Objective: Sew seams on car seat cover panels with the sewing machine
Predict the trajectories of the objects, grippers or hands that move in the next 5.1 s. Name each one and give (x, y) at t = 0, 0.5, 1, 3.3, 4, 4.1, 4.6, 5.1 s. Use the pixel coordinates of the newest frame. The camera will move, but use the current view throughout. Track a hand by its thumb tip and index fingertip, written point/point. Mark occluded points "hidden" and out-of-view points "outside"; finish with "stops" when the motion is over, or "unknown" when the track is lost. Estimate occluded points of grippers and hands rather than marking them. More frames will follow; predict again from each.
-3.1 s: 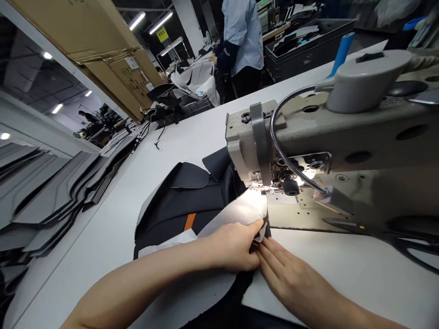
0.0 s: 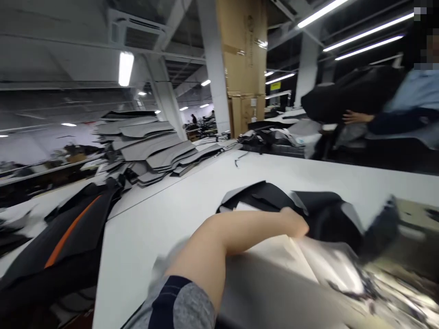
black and grey car seat cover with orange stripe: (288, 260) (270, 270) (290, 279) (295, 291) (299, 286) (297, 284) (302, 283) (306, 284)
left hand: (292, 241)/(297, 243) (299, 233)/(296, 231) (331, 293)/(351, 273) (346, 298)/(355, 300) (350, 310)/(364, 302) (350, 304)/(363, 297) (350, 297)/(364, 294) (347, 306)/(356, 295)

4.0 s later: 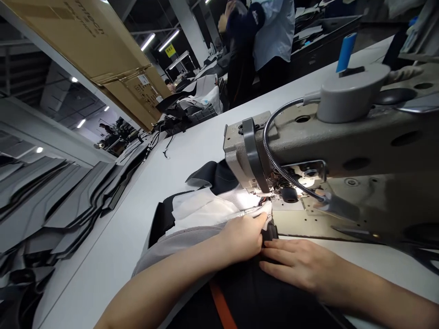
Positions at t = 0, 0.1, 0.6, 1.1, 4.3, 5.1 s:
black and grey car seat cover with orange stripe: (219, 251) (219, 250) (223, 245) (227, 242) (218, 227) (226, 245)
left hand: (256, 234)/(266, 217) (256, 228)/(265, 213) (256, 222)/(265, 210) (256, 232)/(261, 215) (246, 229)/(260, 208) (255, 228)/(268, 209)
right hand: (288, 268)/(261, 265) (291, 262)/(264, 258) (292, 250)/(264, 246) (289, 244)/(268, 236) unknown

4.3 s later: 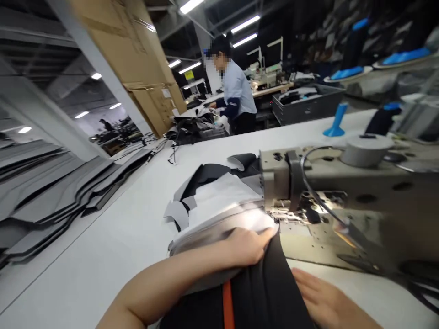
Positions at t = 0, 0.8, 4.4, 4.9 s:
black and grey car seat cover with orange stripe: (230, 242) (240, 261) (236, 247) (236, 246)
left hand: (260, 248)/(273, 229) (270, 248)/(280, 231) (269, 240)/(274, 231) (269, 242)/(276, 228)

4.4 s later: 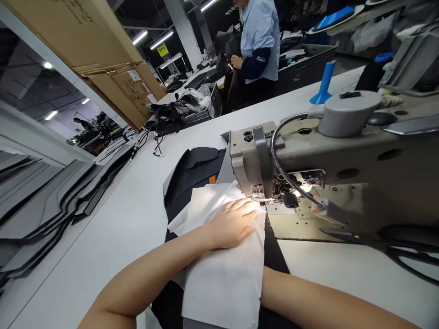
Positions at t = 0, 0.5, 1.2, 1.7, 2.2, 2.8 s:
left hand: (252, 226)/(257, 215) (253, 226)/(260, 211) (258, 236)/(263, 220) (262, 258)/(261, 216) (266, 245)/(261, 209) (245, 255)/(254, 224)

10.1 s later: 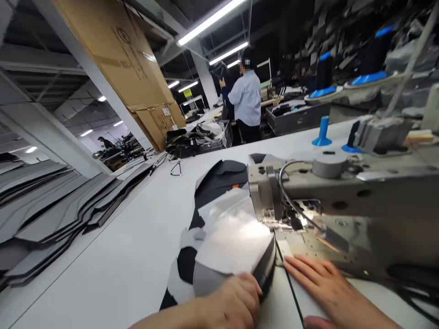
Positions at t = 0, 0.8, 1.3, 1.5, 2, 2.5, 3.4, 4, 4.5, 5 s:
black and grey car seat cover with orange stripe: (223, 242) (244, 247) (238, 268) (238, 269) (243, 265) (240, 267) (243, 266) stops
thin black trim strip: (289, 283) (284, 289) (287, 309) (288, 312) (289, 311) (287, 315) (288, 309) (288, 307) (283, 310) (285, 306)
left hand: outside (294, 304)/(284, 300) (261, 256)/(267, 233) (256, 255)/(269, 233) (260, 247)/(278, 234) (261, 252)/(273, 235) (261, 253)/(274, 234) (261, 252)/(274, 232) (263, 254)/(273, 233) (262, 253)/(274, 236)
right hand: (303, 307)/(282, 266) (274, 294)/(273, 257) (278, 302)/(272, 259) (278, 302)/(272, 258) (277, 296)/(271, 256) (275, 289)/(271, 257) (279, 301)/(274, 263) (279, 313)/(274, 269) (274, 304)/(272, 264) (283, 289)/(277, 264)

